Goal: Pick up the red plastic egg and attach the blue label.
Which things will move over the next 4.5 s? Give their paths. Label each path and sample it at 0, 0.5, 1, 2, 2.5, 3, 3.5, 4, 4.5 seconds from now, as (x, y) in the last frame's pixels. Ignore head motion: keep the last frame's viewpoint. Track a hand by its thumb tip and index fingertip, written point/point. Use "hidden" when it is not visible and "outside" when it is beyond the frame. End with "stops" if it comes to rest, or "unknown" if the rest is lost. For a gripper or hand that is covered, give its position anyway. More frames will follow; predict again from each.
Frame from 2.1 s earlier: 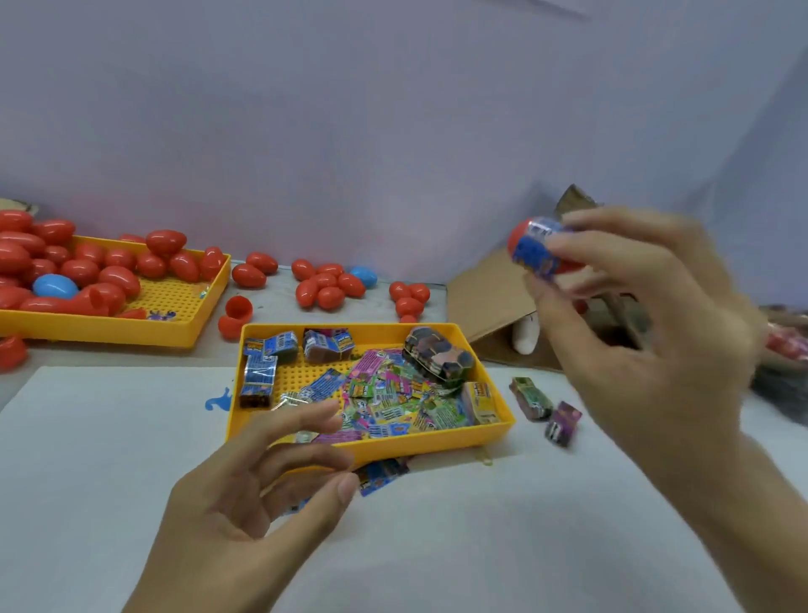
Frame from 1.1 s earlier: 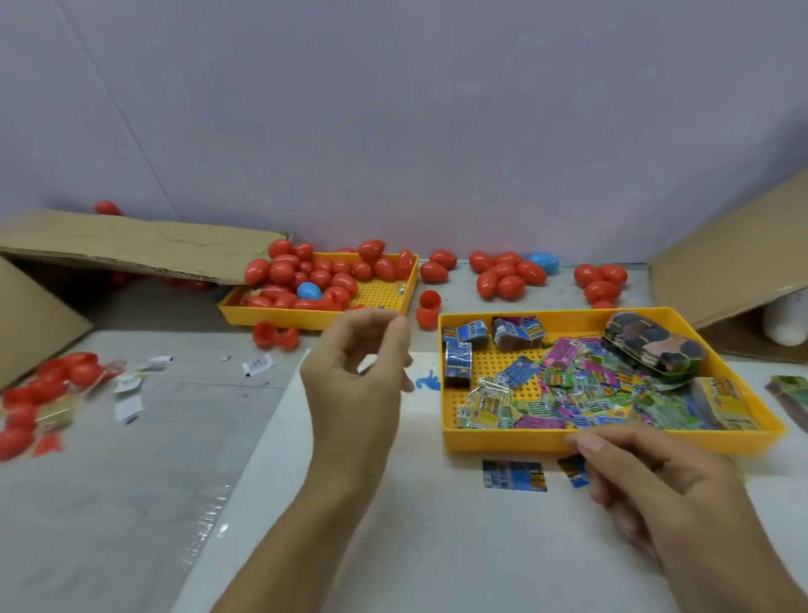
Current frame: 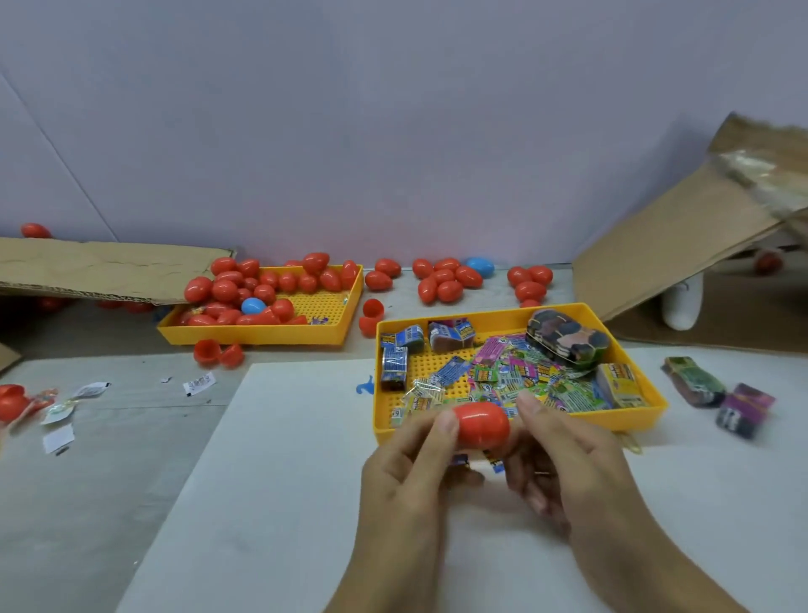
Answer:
red plastic egg: (480, 426) (487, 432) (481, 430) (477, 435) (481, 442) (466, 451) (483, 460) (452, 416) (448, 427)
left hand: (462, 420)/(481, 413) (479, 445)/(490, 403) (440, 416)/(467, 427) (470, 413)/(473, 418) (485, 463)/(473, 415) (489, 456)/(487, 413) (511, 484)/(462, 381) (423, 405)/(456, 410) (437, 418)/(443, 413)
right hand: (523, 399)/(501, 461) (511, 403)/(492, 456) (497, 438)/(484, 420) (485, 465)/(485, 414) (496, 436)/(482, 423) (482, 490)/(476, 427) (503, 443)/(493, 455) (534, 438)/(522, 443) (511, 490)/(516, 502)

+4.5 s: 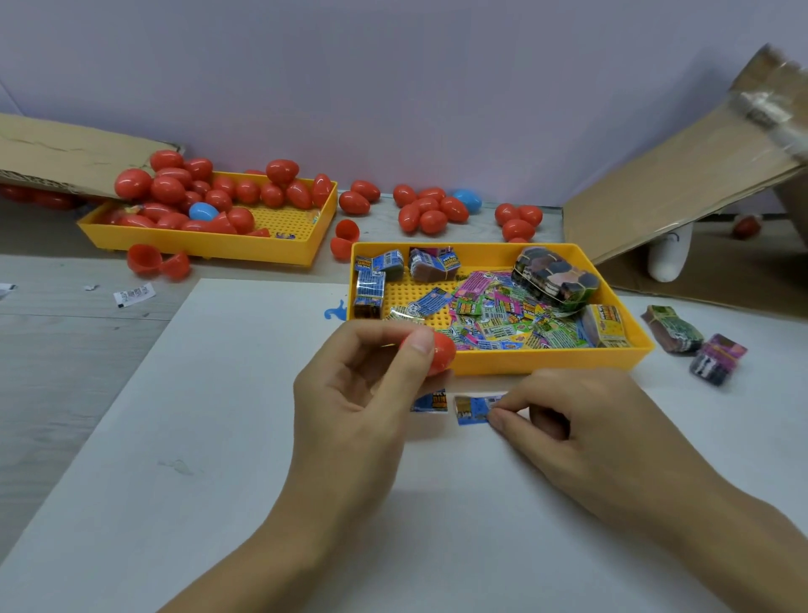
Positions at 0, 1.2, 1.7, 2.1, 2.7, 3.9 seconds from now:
red plastic egg: (432, 353) (434, 401) (435, 409) (439, 428) (438, 393) (462, 378)
blue label sleeve: (480, 408) (488, 376) (507, 386) (510, 411) (503, 394) (503, 392)
left hand: (424, 338)/(430, 335) (488, 386)/(498, 387) (508, 402)/(497, 416) (510, 436)/(493, 446) (461, 421)/(477, 378) (485, 393)/(492, 318)
right hand: (489, 423)/(495, 434) (505, 378)/(489, 397) (506, 396)/(500, 385) (510, 398)/(493, 376) (508, 397)/(492, 385) (514, 387)/(496, 390)

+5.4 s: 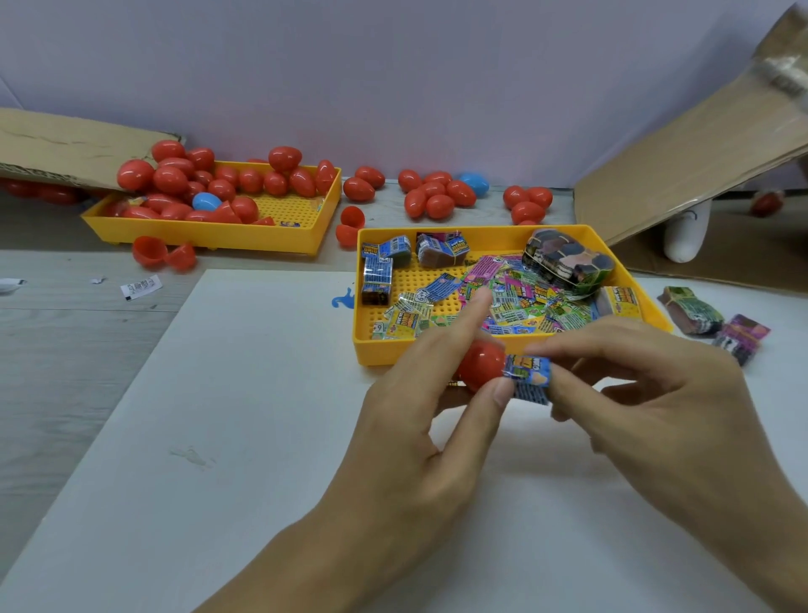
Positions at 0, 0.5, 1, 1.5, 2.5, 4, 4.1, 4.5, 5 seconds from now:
red plastic egg: (482, 364) (488, 361) (503, 373) (504, 369) (502, 365) hidden hidden (490, 372) (505, 380)
blue label sleeve: (528, 377) (534, 373) (549, 390) (543, 386) (537, 376) hidden hidden (528, 380) (544, 390)
left hand: (508, 379)/(498, 281) (513, 357)/(497, 288) (522, 387)/(505, 311) (525, 389)/(502, 309) (501, 368)/(513, 305) unknown
right hand: (532, 370)/(523, 357) (568, 360)/(495, 348) (551, 384)/(480, 356) (544, 365)/(488, 356) (561, 359)/(534, 327) unknown

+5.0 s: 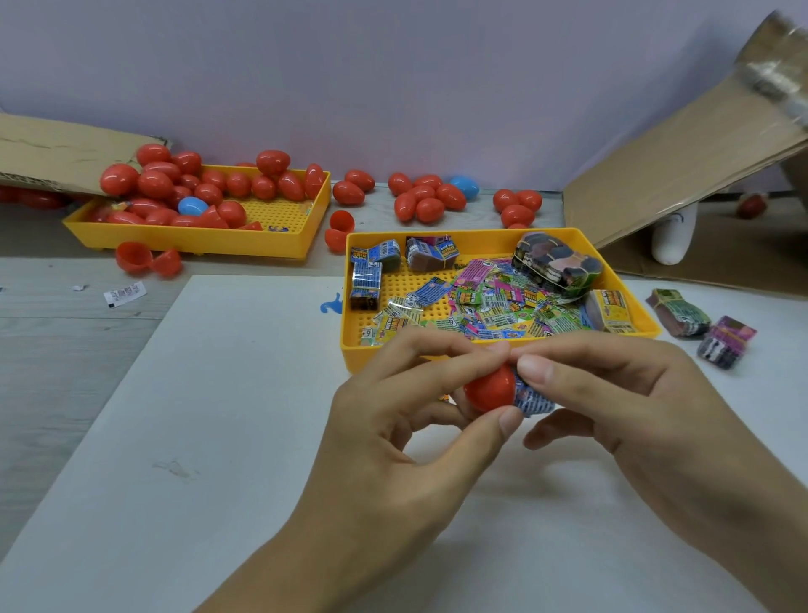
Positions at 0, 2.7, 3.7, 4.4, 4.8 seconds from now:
red plastic egg: (492, 387) hidden (497, 395) (503, 393) (515, 399)
blue label sleeve: (532, 397) hidden (531, 402) (538, 404) (544, 410)

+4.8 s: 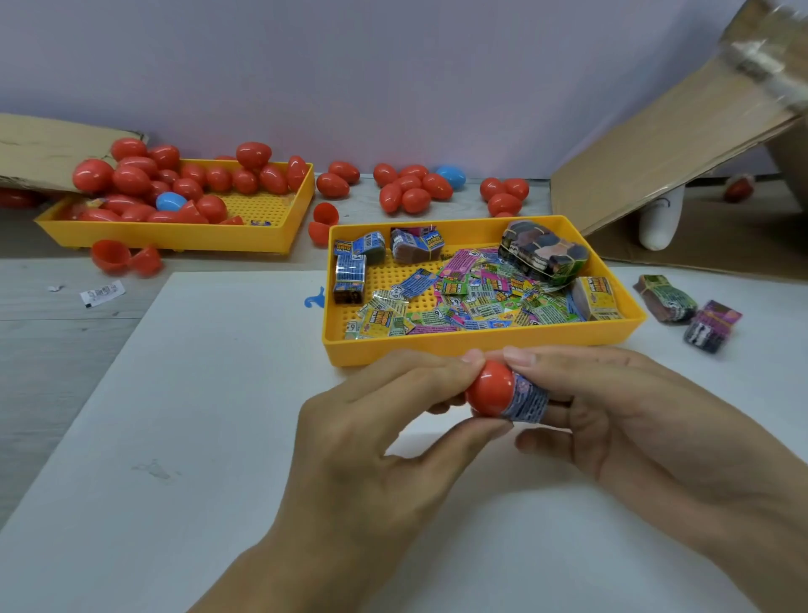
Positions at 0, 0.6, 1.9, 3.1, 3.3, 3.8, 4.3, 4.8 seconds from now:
red plastic egg: (497, 389) (495, 395) (490, 385) (484, 385) (478, 382) (476, 354) (466, 362) (468, 356)
blue label sleeve: (526, 399) (515, 405) (504, 401) (489, 385) (486, 380) (480, 354) stops
left hand: (504, 420)/(479, 353) (516, 423)/(488, 366) (485, 397)/(494, 344) (468, 370)/(473, 355) (498, 398)/(486, 358) (441, 343)/(458, 346) (478, 403)/(467, 328) (470, 372)/(469, 333)
right hand: (520, 367)/(472, 373) (519, 379)/(471, 374) (517, 389)/(483, 332) (511, 378)/(462, 353) (515, 361)/(456, 342) (476, 403)/(475, 327) (513, 349)/(473, 361) (504, 395)/(479, 321)

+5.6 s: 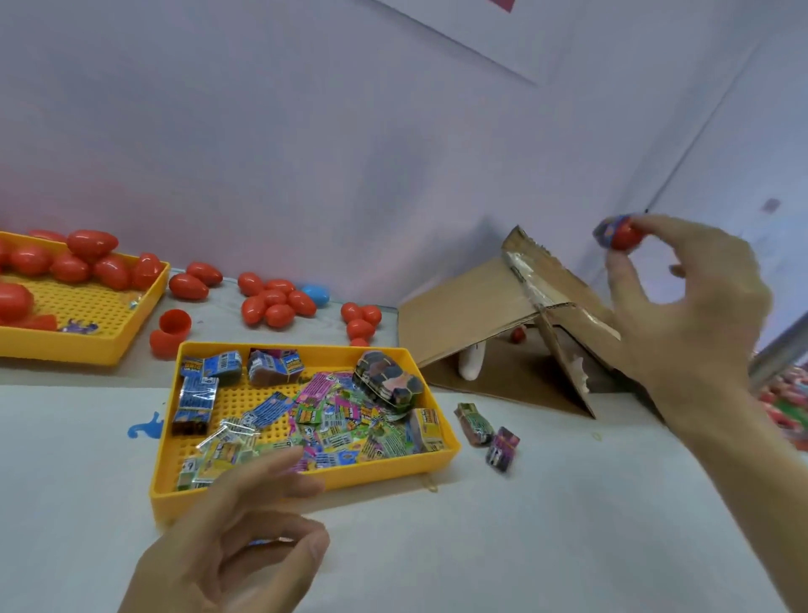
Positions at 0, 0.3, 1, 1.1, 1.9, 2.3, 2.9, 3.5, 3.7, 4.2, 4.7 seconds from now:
red plastic egg: (91, 243) (91, 243) (91, 243) (91, 243) (204, 251) (343, 483) (307, 508) (293, 511) (298, 516) (319, 512) (289, 525)

